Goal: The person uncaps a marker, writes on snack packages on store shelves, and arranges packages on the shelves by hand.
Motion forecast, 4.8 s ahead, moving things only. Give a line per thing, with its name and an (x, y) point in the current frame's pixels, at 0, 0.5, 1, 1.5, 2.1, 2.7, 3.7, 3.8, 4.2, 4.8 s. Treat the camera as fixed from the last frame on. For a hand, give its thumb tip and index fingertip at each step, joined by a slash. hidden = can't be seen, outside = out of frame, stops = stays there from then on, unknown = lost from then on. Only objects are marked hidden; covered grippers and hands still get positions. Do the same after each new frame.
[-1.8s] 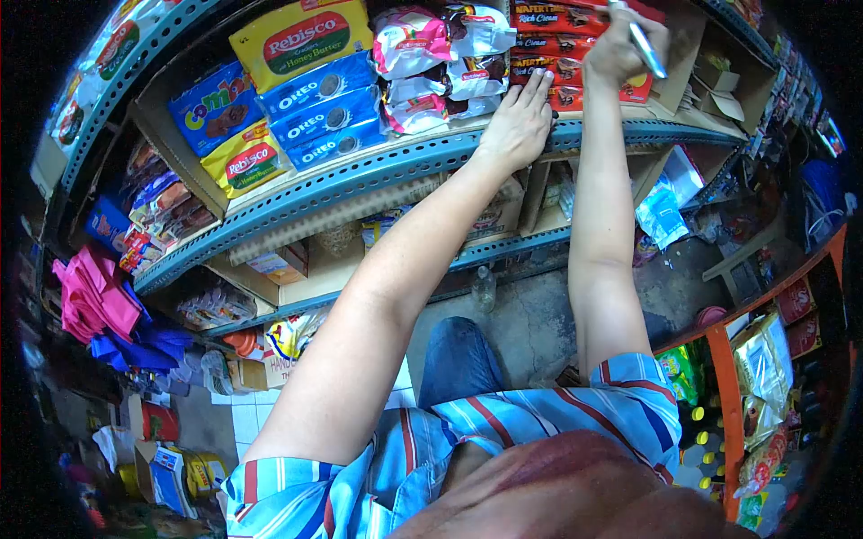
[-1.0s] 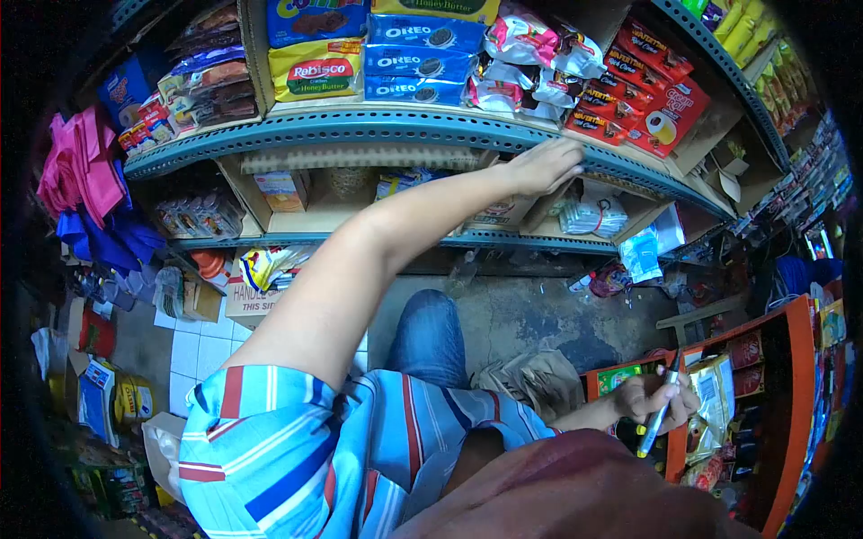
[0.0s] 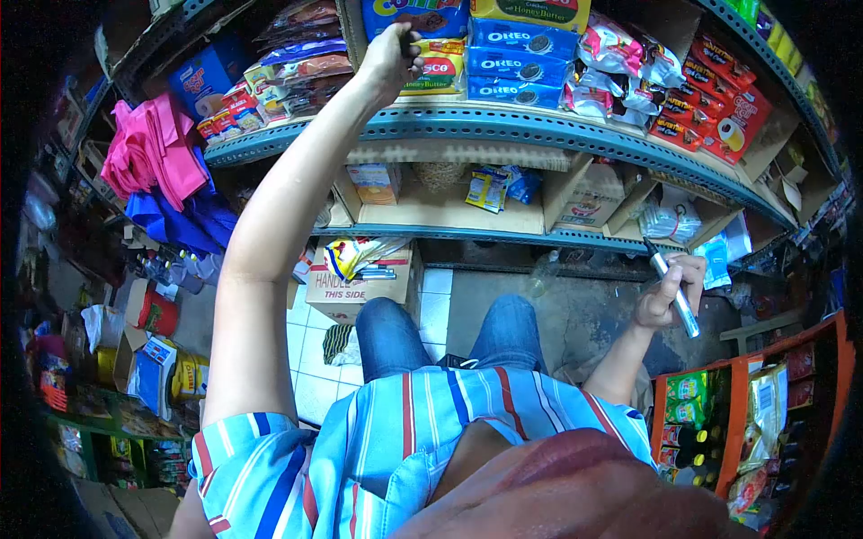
silver marker pen: (673, 290) (660, 244) (615, 18) hidden hidden outside outside outside outside (550, 86)
yellow Rebisco cracker pack: (530, 11) (530, 11) (530, 11) (531, 8) (533, 0) outside outside outside (526, 2) (526, 2)
black marker cap: (407, 44) (433, 35) (459, 28) hidden hidden hidden hidden hidden hidden hidden
left hand: (409, 20)/(420, 35) (458, 98)/(464, 101) (473, 39)/(462, 24) (496, 26)/(475, 2) (496, 42)/(483, 12) (492, 46)/(492, 23) (488, 47)/(498, 31) (489, 47)/(498, 29) (469, 75)/(483, 42) (463, 86)/(483, 43)
right hand: (674, 268)/(669, 268) (652, 218)/(649, 217) (617, 21)/outside (584, 3)/outside outside outside outside outside outside (533, 68)/(549, 70)

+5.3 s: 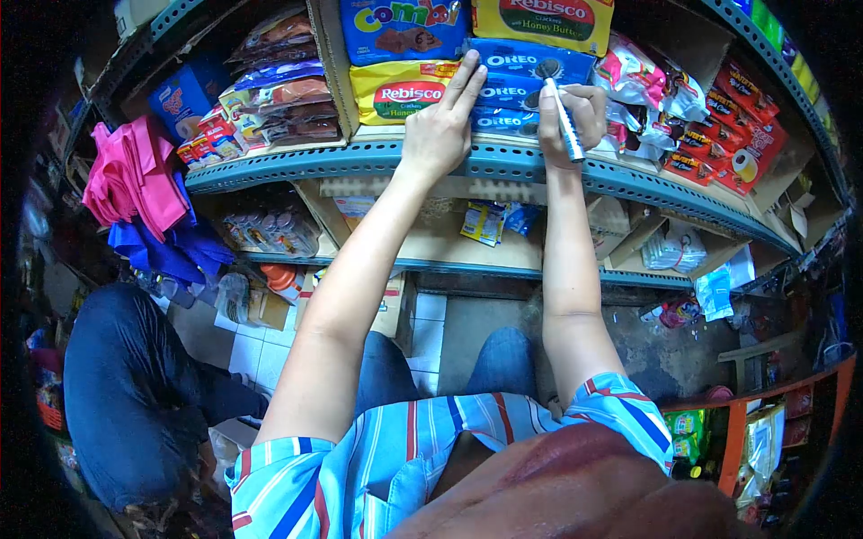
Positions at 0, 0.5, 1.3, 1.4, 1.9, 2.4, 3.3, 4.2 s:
silver marker pen: (564, 119) (541, 112) (542, 113) (547, 112) (545, 109) (549, 116) (558, 111) (547, 164)
right hand: (546, 91)/(555, 97) (519, 88)/(528, 90) (525, 88)/(535, 96) (527, 87)/(538, 95) (524, 84)/(536, 90) (530, 89)/(541, 97) (539, 84)/(552, 92) (531, 134)/(543, 141)

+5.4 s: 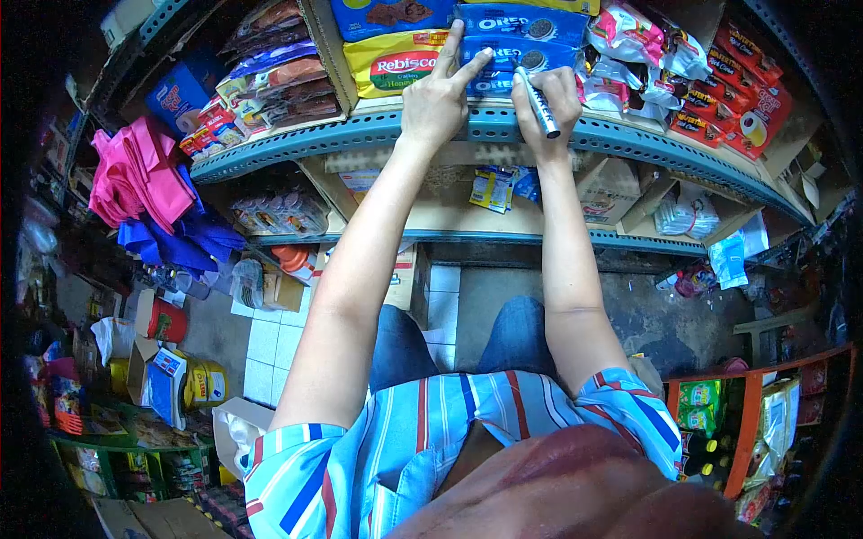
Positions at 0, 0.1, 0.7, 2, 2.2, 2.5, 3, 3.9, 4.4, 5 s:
silver marker pen: (537, 102) (543, 103) (535, 99) (548, 106) (551, 108) (558, 126) (535, 122) (537, 118) (548, 125) (544, 120)
left hand: (454, 86)/(493, 55) (454, 86)/(493, 55) (454, 87)/(492, 55) (453, 88)/(491, 56) (454, 87)/(492, 55) (453, 89)/(487, 56) (471, 84)/(491, 63) (468, 87)/(489, 65) (473, 109)/(500, 92) (471, 115)/(494, 105)
right hand: (519, 80)/(531, 83) (524, 78)/(536, 82) (515, 77)/(528, 78) (530, 78)/(542, 87) (530, 83)/(543, 89) (537, 97)/(548, 107) (512, 97)/(526, 106) (518, 101)/(532, 107) (524, 99)/(536, 107) (523, 96)/(536, 106)

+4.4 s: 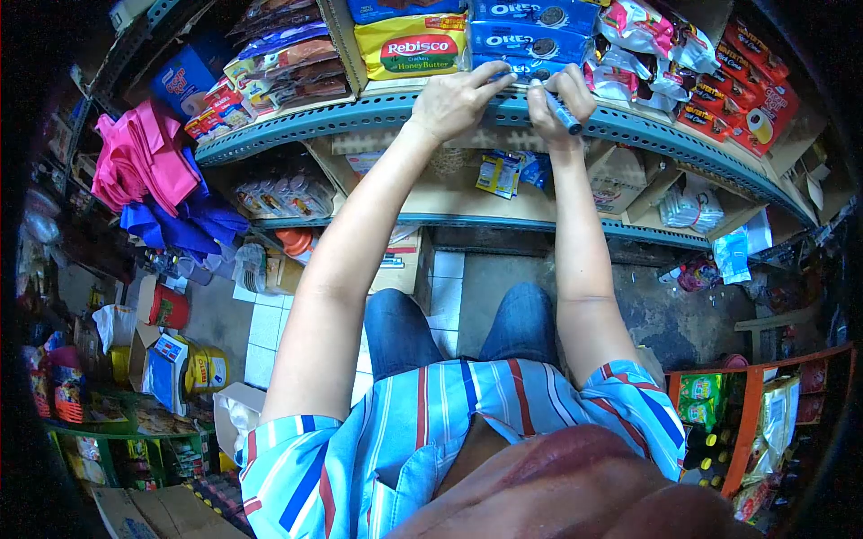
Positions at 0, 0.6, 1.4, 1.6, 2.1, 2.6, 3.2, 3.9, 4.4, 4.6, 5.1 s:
left hand: (484, 92)/(510, 76) (482, 98)/(504, 90) (483, 98)/(500, 88) (481, 96)/(500, 88) (481, 96)/(499, 90) (483, 98)/(501, 89) (484, 100)/(501, 89) (483, 98)/(502, 87) (482, 100)/(501, 89) (482, 100)/(505, 89) (494, 55)/(456, 56)
right hand: (535, 84)/(547, 92) (534, 80)/(547, 91) (524, 76)/(539, 87) (523, 79)/(539, 87) (539, 77)/(551, 87) (526, 82)/(541, 90) (524, 80)/(539, 89) (520, 82)/(538, 91) (542, 82)/(553, 89) (544, 80)/(554, 87) (550, 80)/(567, 84)

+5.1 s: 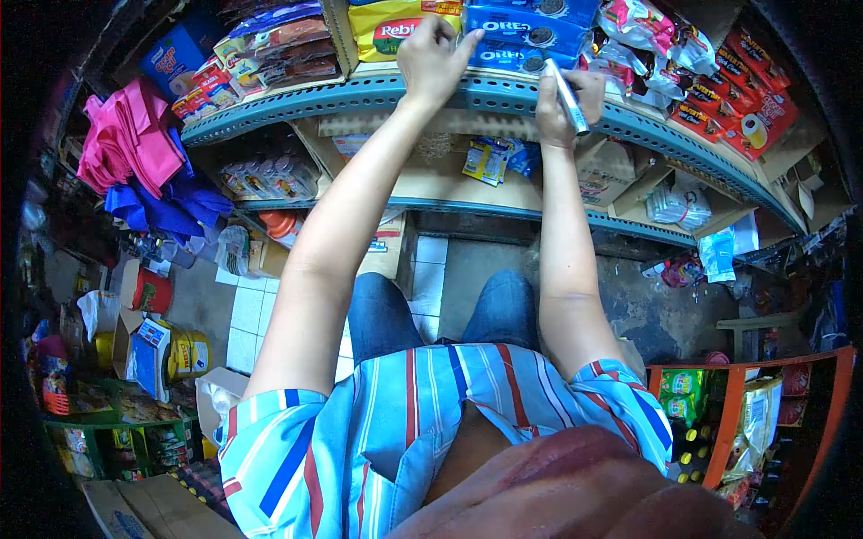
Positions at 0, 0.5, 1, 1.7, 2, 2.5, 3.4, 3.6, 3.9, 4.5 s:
silver marker pen: (566, 97) (563, 97) (546, 92) (543, 89) (543, 90) (548, 93) (553, 95) (548, 94) stops
left hand: (489, 41)/(450, 41) (507, 50)/(456, 33) (502, 44)/(459, 32) stops
right hand: (545, 69)/(561, 74) (539, 68)/(552, 80) (523, 66)/(534, 75) (522, 61)/(533, 72) (523, 67)/(535, 78) (525, 67)/(537, 79) (536, 66)/(544, 77) (530, 66)/(540, 78) stops

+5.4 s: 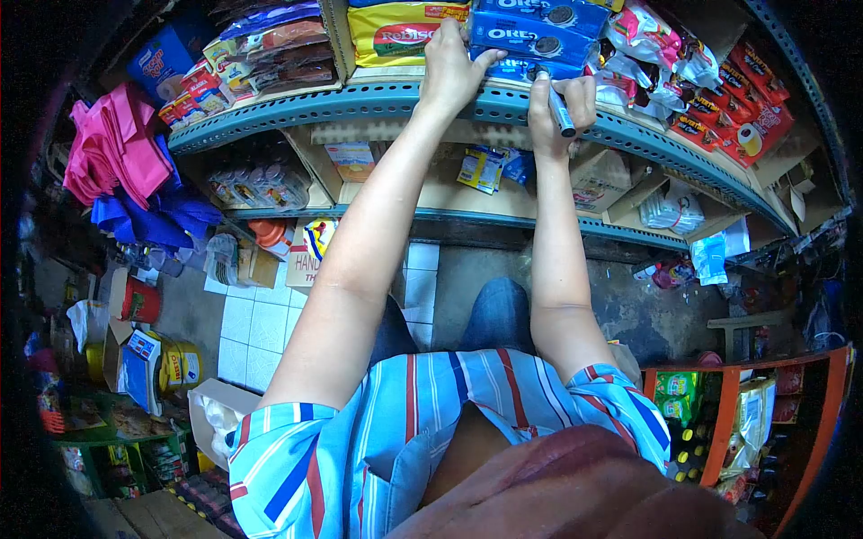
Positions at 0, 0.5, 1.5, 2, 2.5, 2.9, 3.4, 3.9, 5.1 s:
silver marker pen: (558, 108) (557, 107) (555, 107) (556, 106) (593, 126) (675, 255) (706, 292) (696, 278) (598, 220)
black marker cap: hidden hidden hidden hidden (448, 96) (403, 229) (380, 314) (373, 315) (386, 294)
left hand: (503, 53)/(463, 40) (503, 53)/(463, 37) (503, 54)/(463, 38) (502, 51)/(462, 42) (473, 92)/(455, 98) (361, 300)/(354, 303) (382, 315)/(375, 312) (379, 313)/(373, 313) (392, 296)/(392, 291)
right hand: (541, 78)/(550, 89) (536, 78)/(546, 90) (537, 80)/(547, 92) (539, 81)/(548, 93) (574, 110)/(578, 118) (699, 251)/(680, 245) (722, 296)/(713, 282) (719, 289)/(702, 270) (582, 209)/(595, 206)

